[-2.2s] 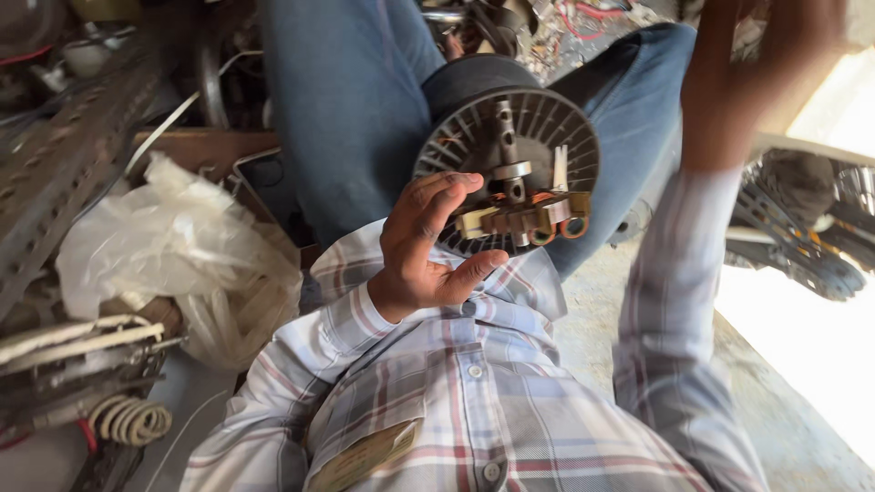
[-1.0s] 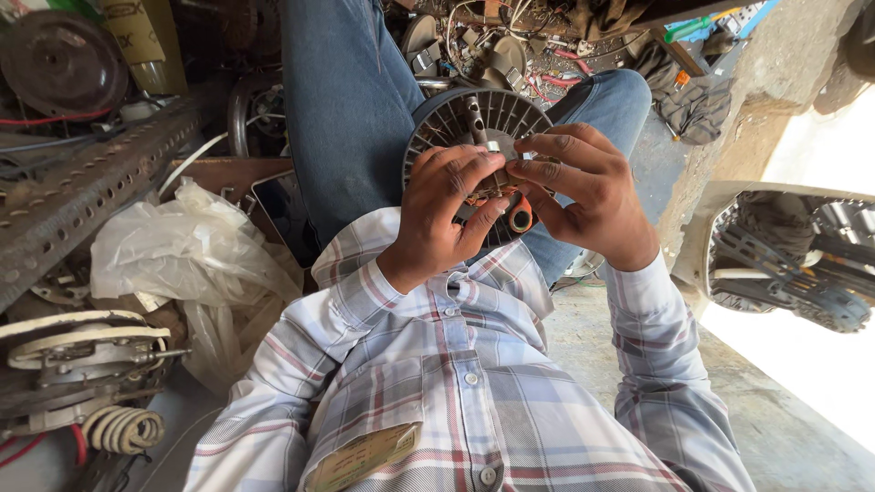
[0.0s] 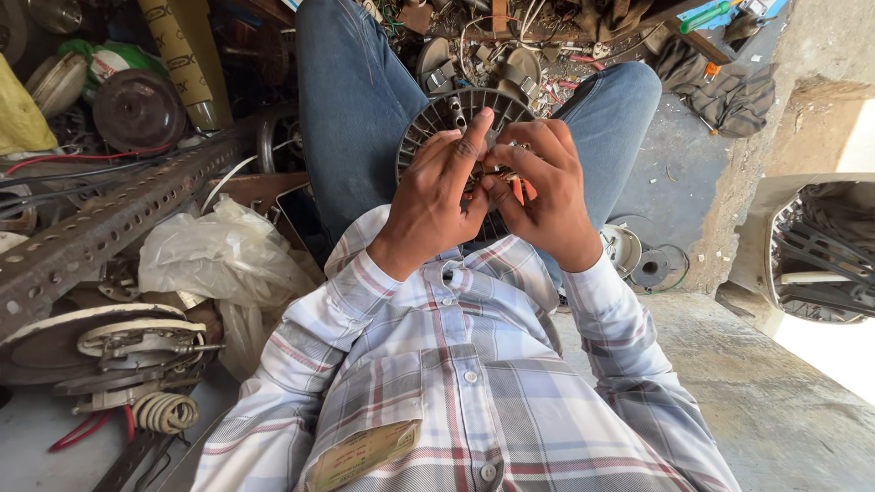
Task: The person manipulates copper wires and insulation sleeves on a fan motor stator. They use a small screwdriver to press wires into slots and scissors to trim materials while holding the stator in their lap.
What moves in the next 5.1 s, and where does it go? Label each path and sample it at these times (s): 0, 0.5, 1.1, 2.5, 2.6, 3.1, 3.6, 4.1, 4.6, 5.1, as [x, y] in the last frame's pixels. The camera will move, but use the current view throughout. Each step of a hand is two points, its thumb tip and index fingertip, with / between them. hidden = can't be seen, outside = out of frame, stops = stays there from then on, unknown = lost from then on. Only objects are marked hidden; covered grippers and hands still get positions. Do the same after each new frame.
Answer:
fan motor stator with shaft and copper windings: [479, 171] [476, 177] [484, 174] [489, 203] [489, 204] [487, 199] [486, 201] [480, 197] [479, 192] [474, 191]
orange-handled scissors: [522, 189] [522, 189] [522, 189] [531, 201] [530, 200] [556, 219] [510, 270] [510, 251] [494, 224] [496, 225]
left hand: [482, 180]/[484, 108] [487, 180]/[475, 104] [474, 196]/[459, 125] [497, 179]/[542, 176] [495, 179]/[543, 182] [497, 180]/[530, 179] [496, 179]/[537, 176] [496, 179]/[535, 178] [497, 169]/[530, 176] [497, 167]/[519, 173]
right hand: [486, 179]/[490, 157] [488, 176]/[486, 165] [603, 184]/[612, 186] [522, 233]/[543, 203] [518, 229]/[546, 204] [551, 245]/[567, 203] [529, 317]/[500, 278] [503, 295]/[521, 261] [486, 267]/[518, 256] [492, 266]/[530, 268]

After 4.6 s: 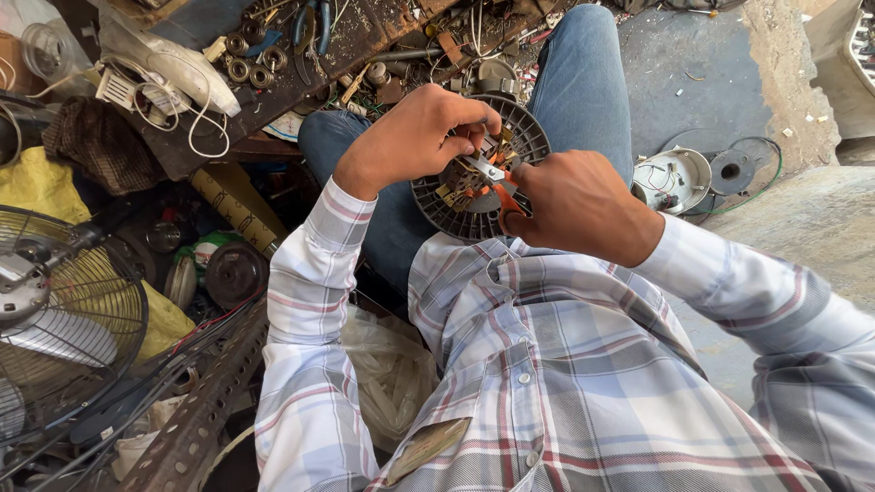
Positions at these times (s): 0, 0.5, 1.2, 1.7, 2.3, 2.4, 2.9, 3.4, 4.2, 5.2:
fan motor stator with shaft and copper windings: [473, 168] [470, 169] [469, 171] [466, 180] [466, 164] [466, 164] [466, 164] [451, 169] [447, 168] [447, 177]
orange-handled scissors: [500, 184] [497, 187] [493, 184] [488, 177] [571, 157] [559, 176] [560, 171] [553, 171] [549, 169] [481, 194]
left hand: [468, 140]/[494, 127] [468, 139]/[486, 131] [461, 141]/[483, 133] [474, 135]/[490, 119] [428, 218]/[368, 164] [459, 213]/[395, 157] [468, 192]/[400, 160] [452, 181]/[387, 136] [453, 189]/[387, 154] [444, 152]/[454, 99]
right hand: [510, 219]/[532, 196] [514, 215]/[547, 198] [513, 202]/[536, 185] [513, 194]/[531, 175] [574, 192]/[573, 171] [568, 211]/[566, 185] [556, 205]/[558, 186] [554, 196]/[554, 177] [550, 192]/[553, 173] [500, 222]/[511, 194]

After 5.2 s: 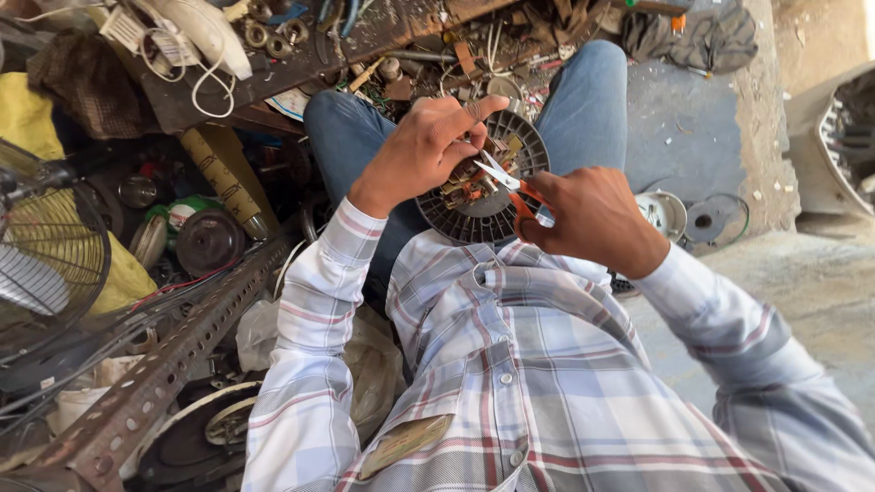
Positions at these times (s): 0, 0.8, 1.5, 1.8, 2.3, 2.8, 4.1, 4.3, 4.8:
fan motor stator with shaft and copper windings: [477, 171] [475, 169] [480, 172] [480, 171] [483, 175] [478, 170] [479, 163] [465, 167] [463, 158]
orange-handled scissors: [517, 190] [509, 183] [511, 181] [510, 179] [508, 175] [575, 151] [516, 179] stops
left hand: [479, 146]/[504, 93] [477, 126]/[518, 102] [481, 130]/[521, 111] [481, 133]/[516, 109] [484, 137]/[520, 111] [337, 169]/[317, 135] [489, 173]/[456, 104] [475, 173]/[432, 126] [477, 167]/[420, 114]
right hand: [521, 223]/[536, 199] [515, 211]/[550, 196] [519, 208]/[551, 190] [519, 207]/[548, 188] [515, 198]/[535, 184] [567, 178]/[580, 153] [545, 181]/[548, 163] [548, 178]/[552, 158] [491, 155]/[483, 120]

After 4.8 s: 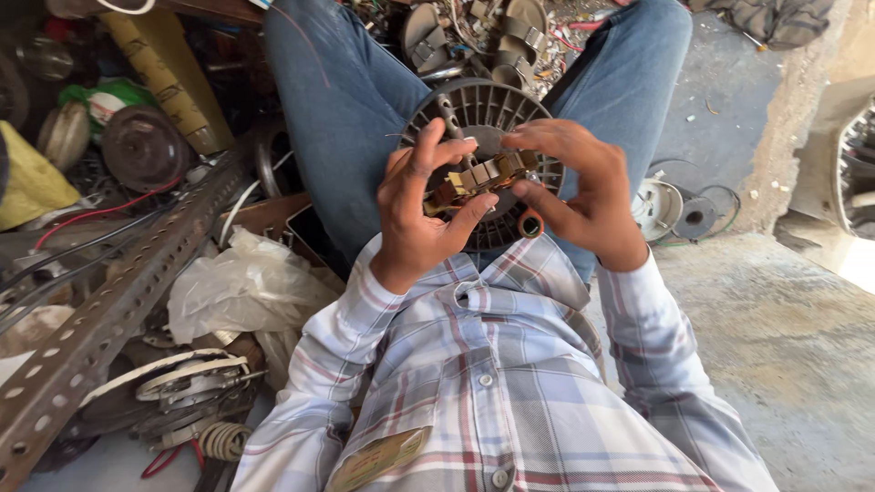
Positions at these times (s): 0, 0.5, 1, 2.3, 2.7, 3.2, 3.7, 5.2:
left hand: [494, 194]/[438, 119] [490, 178]/[436, 100] [495, 180]/[437, 99] [498, 178]/[446, 100] [497, 182]/[448, 104] [494, 179]/[443, 104] [490, 177]/[444, 117] [490, 169]/[435, 106]
right hand: [515, 185]/[517, 142] [500, 180]/[498, 141] [498, 183]/[493, 144] [505, 174]/[508, 147] [518, 172]/[513, 157] [498, 178]/[500, 155] [484, 181]/[495, 149] [484, 170]/[492, 159]

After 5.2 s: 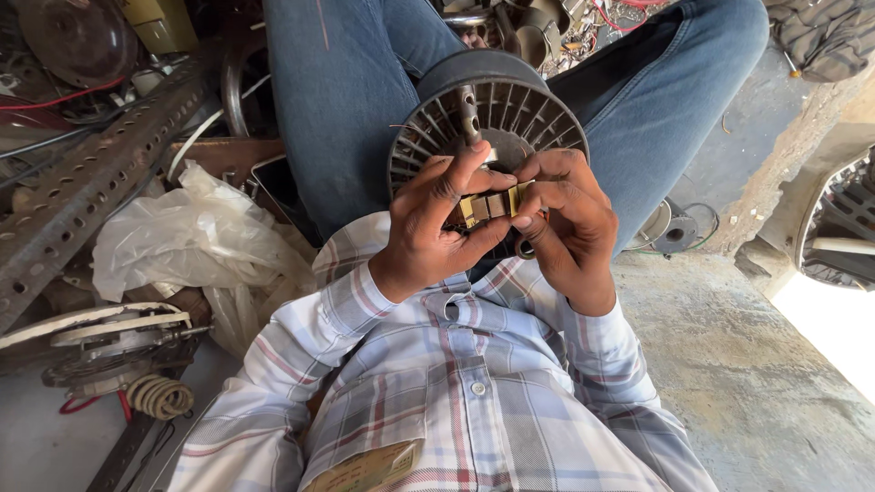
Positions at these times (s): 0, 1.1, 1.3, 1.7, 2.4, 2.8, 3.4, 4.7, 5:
fan motor stator with shaft and copper windings: [489, 206] [528, 228] [531, 232] [516, 226] [505, 211] stops
left hand: [515, 214]/[482, 139] [509, 225]/[578, 217] [520, 227]/[573, 203] [524, 213]/[552, 181] [521, 207]/[541, 160] [536, 204]/[546, 158] [531, 200]/[536, 162] [529, 188]/[551, 168] [531, 183]/[559, 169]
right hand: [509, 214]/[521, 204] [509, 226]/[534, 200] [519, 231]/[536, 203] [533, 240]/[536, 211] [537, 191]/[545, 183] [534, 201]/[535, 196] [540, 186]/[541, 180] [517, 200]/[531, 178] [522, 195]/[535, 173]

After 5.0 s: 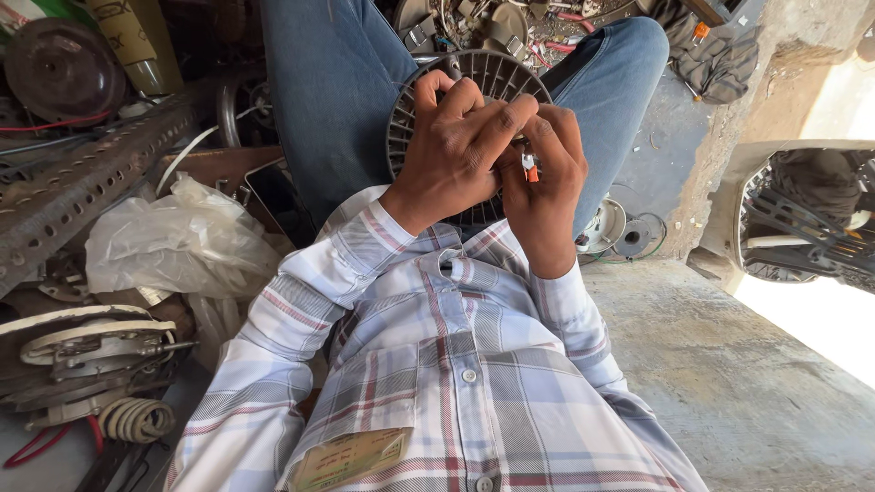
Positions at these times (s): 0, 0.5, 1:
left hand: [511, 131]/[535, 98] [510, 142]/[536, 95] [473, 163]/[441, 57]
right hand: [505, 142]/[515, 112] [497, 149]/[535, 137] [529, 158]/[552, 124]

